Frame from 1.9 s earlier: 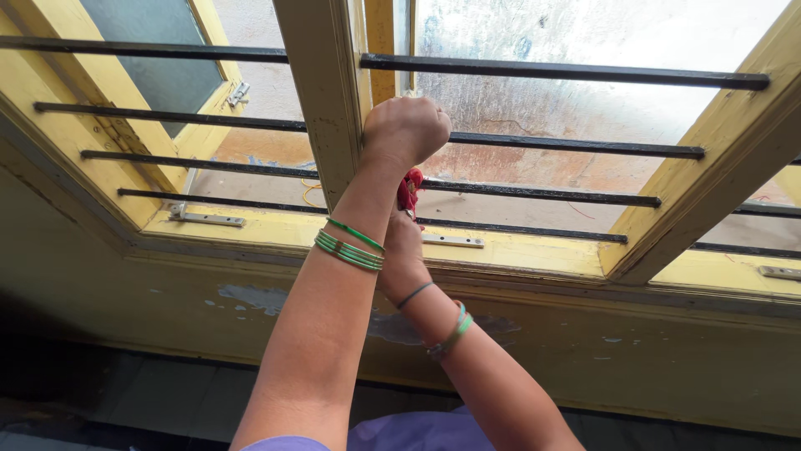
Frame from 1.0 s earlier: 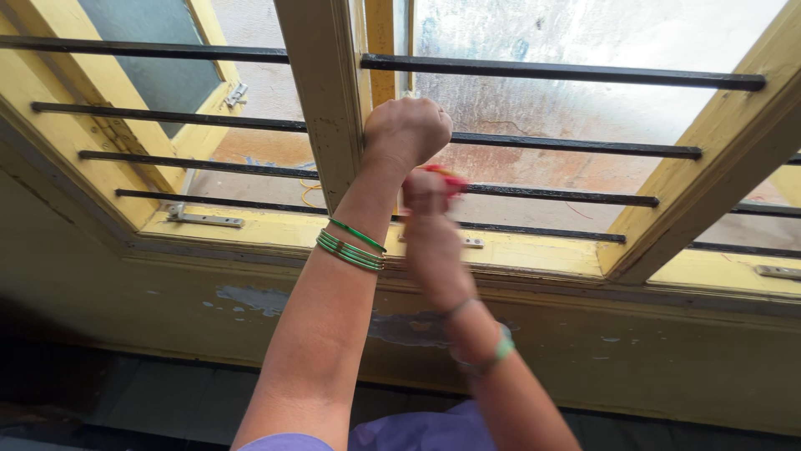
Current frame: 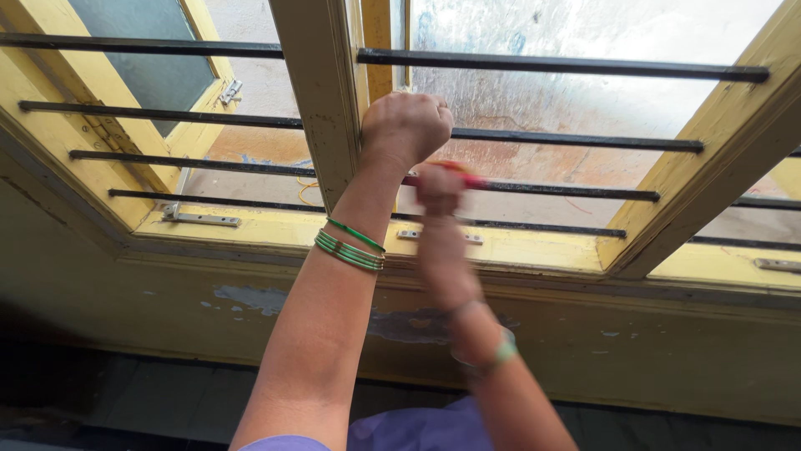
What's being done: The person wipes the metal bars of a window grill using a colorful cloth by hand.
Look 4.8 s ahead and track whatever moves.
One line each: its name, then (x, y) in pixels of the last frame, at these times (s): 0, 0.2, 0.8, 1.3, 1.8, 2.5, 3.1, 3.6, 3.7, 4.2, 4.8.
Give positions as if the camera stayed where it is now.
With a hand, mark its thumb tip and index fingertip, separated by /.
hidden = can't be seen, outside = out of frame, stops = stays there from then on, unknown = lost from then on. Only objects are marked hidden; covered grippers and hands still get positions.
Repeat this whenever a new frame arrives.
red and yellow cloth: (451, 178) (413, 184) (587, 200) (550, 202) (606, 196) (452, 202) (585, 202) (455, 212) (433, 214) (570, 202) (450, 188)
left hand: (432, 105)/(438, 117) (429, 111)/(442, 119) (431, 110)/(445, 118) (433, 109)/(446, 118) (432, 111)/(445, 121) (433, 115)/(451, 120) (423, 117)/(447, 116) (433, 113)/(457, 112) (432, 112)/(456, 111) (424, 113)/(428, 134) (431, 113)/(430, 129)
right hand: (431, 219)/(447, 171) (370, 218)/(397, 170) (543, 217)/(558, 191) (533, 229)/(565, 176) (639, 199)/(654, 184) (390, 176)/(399, 169) (582, 204)/(579, 185) (409, 194)/(417, 169) (379, 197)/(389, 164) (578, 209)/(585, 186) (405, 210)/(398, 180)

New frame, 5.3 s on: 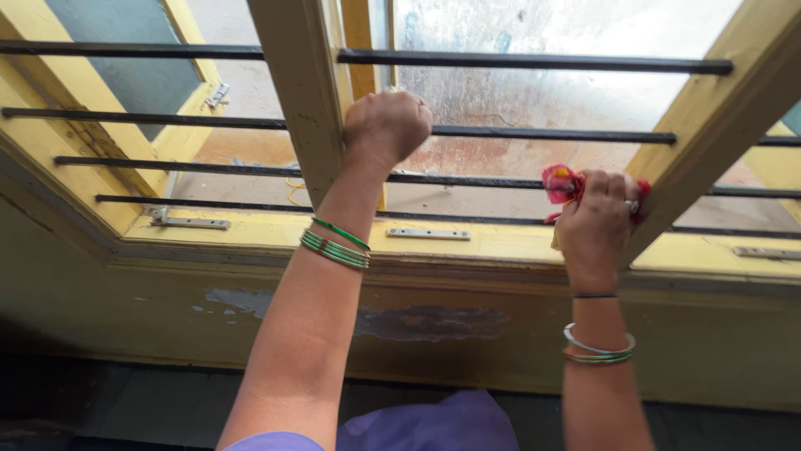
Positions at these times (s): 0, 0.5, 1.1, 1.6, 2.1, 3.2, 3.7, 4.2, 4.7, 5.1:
red and yellow cloth: (566, 187) (439, 181) (553, 192) (428, 184) (577, 208) (488, 220) (453, 211) (524, 233) (589, 239) (605, 115)
left hand: (409, 107)/(409, 131) (411, 106)/(408, 122) (410, 107)/(407, 128) (406, 108)/(408, 123) (414, 108)/(424, 118) (420, 105)/(431, 114) stops
right hand: (575, 198)/(578, 179) (404, 200)/(395, 169) (564, 199)/(570, 180) (390, 202)/(380, 176) (598, 214)/(597, 184) (475, 231)/(470, 218) (440, 238)/(433, 217) (527, 241)/(523, 222) (627, 220)/(646, 209) (609, 96)/(630, 87)

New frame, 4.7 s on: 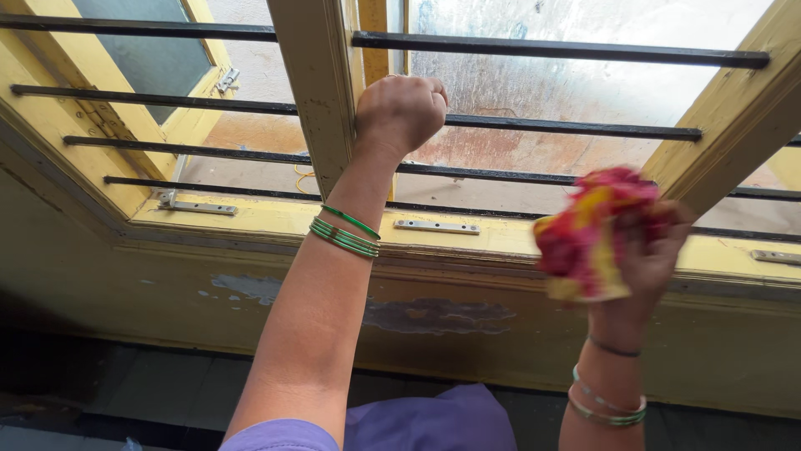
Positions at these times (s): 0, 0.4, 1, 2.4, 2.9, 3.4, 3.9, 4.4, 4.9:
red and yellow cloth: (593, 233) (614, 108) (559, 106) (532, 110) (608, 127) (507, 117) (581, 132) (621, 135) (527, 123)
left hand: (427, 91)/(441, 103) (423, 92)/(437, 107) (421, 92)/(442, 105) (437, 93)/(437, 110) (422, 97)/(417, 119) (430, 92)/(432, 107) (429, 94)/(440, 109) (424, 96)/(430, 109) (424, 98)/(429, 116)
right hand: (632, 214)/(652, 204) (619, 88)/(641, 79) (539, 130)/(554, 101) (527, 125)/(547, 121) (595, 150)/(621, 133) (488, 141)/(512, 120) (574, 143)/(596, 133) (605, 158)/(633, 141) (519, 143)/(540, 121)

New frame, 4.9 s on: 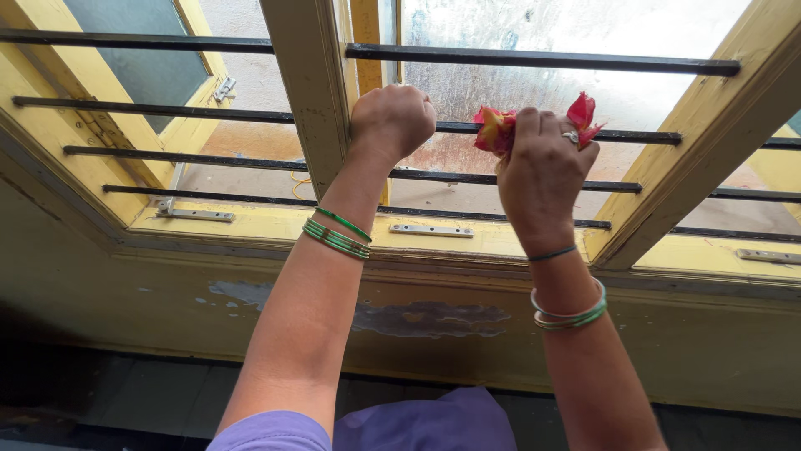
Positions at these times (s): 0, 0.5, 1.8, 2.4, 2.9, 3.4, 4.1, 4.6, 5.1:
red and yellow cloth: (513, 128) (583, 135) (565, 153) (639, 113) (513, 74) (387, 39) (582, 55) (462, 54) (631, 62)
left hand: (414, 105)/(419, 122) (422, 102)/(431, 96) (431, 78)/(384, 81) (414, 77)/(382, 70) (331, 107)/(331, 46) (343, 115)/(318, 68) (342, 117)/(318, 71) (337, 121)/(316, 73) (342, 123)/(307, 77)
right hand: (507, 147)/(526, 125) (576, 154)/(597, 133) (560, 169)/(572, 136) (620, 134)/(643, 91) (500, 91)/(509, 77) (373, 57)/(390, 17) (555, 53)/(575, 48) (451, 82)/(447, 62) (616, 77)/(623, 71)

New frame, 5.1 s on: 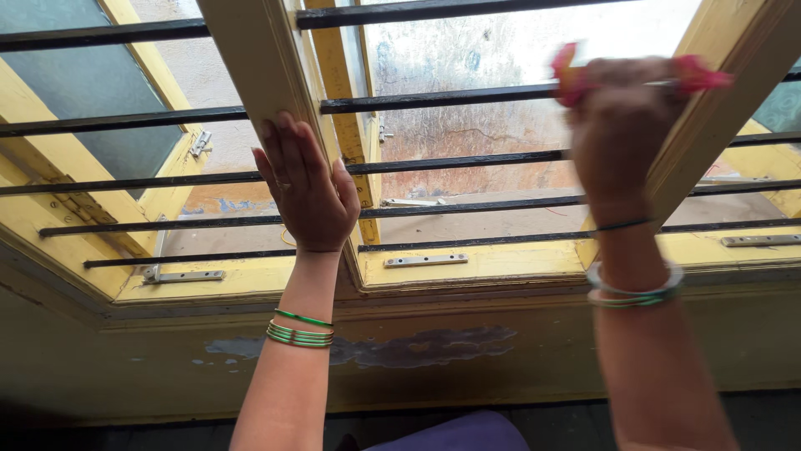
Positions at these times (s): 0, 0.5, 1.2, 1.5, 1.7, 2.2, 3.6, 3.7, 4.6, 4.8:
red and yellow cloth: (595, 79) (357, 94) (600, 78) (404, 90) (366, 91) (639, 77) (384, 92) (385, 91) (390, 94) (412, 96)
left hand: (334, 162)/(298, 124) (337, 155)/(287, 122) (334, 155)/(288, 123) (340, 155)/(293, 122) (342, 156)/(292, 122) (337, 155)/(290, 123) (352, 154)/(308, 120) stops
right hand: (582, 93)/(588, 87) (372, 112)/(354, 85) (595, 100)/(602, 86) (404, 100)/(404, 81) (364, 111)/(353, 88) (641, 97)/(636, 88) (367, 111)/(358, 79) (358, 111)/(348, 78) (375, 104)/(369, 84) (420, 107)/(412, 79)

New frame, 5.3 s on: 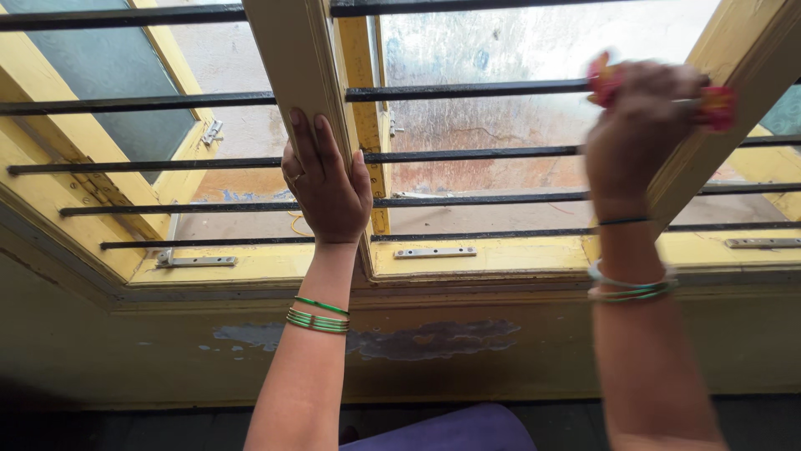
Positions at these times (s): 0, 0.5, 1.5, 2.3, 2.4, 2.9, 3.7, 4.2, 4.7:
red and yellow cloth: (626, 90) (378, 94) (396, 91) (574, 112) (528, 138) (462, 149) (423, 159) (604, 155) (541, 157)
right hand: (616, 102)/(614, 83) (393, 114)/(371, 73) (363, 112)/(357, 76) (559, 139)/(572, 109) (508, 161)/(513, 130) (441, 178)/(431, 145) (409, 176)/(391, 134) (583, 163)/(586, 128) (511, 166)/(515, 139)

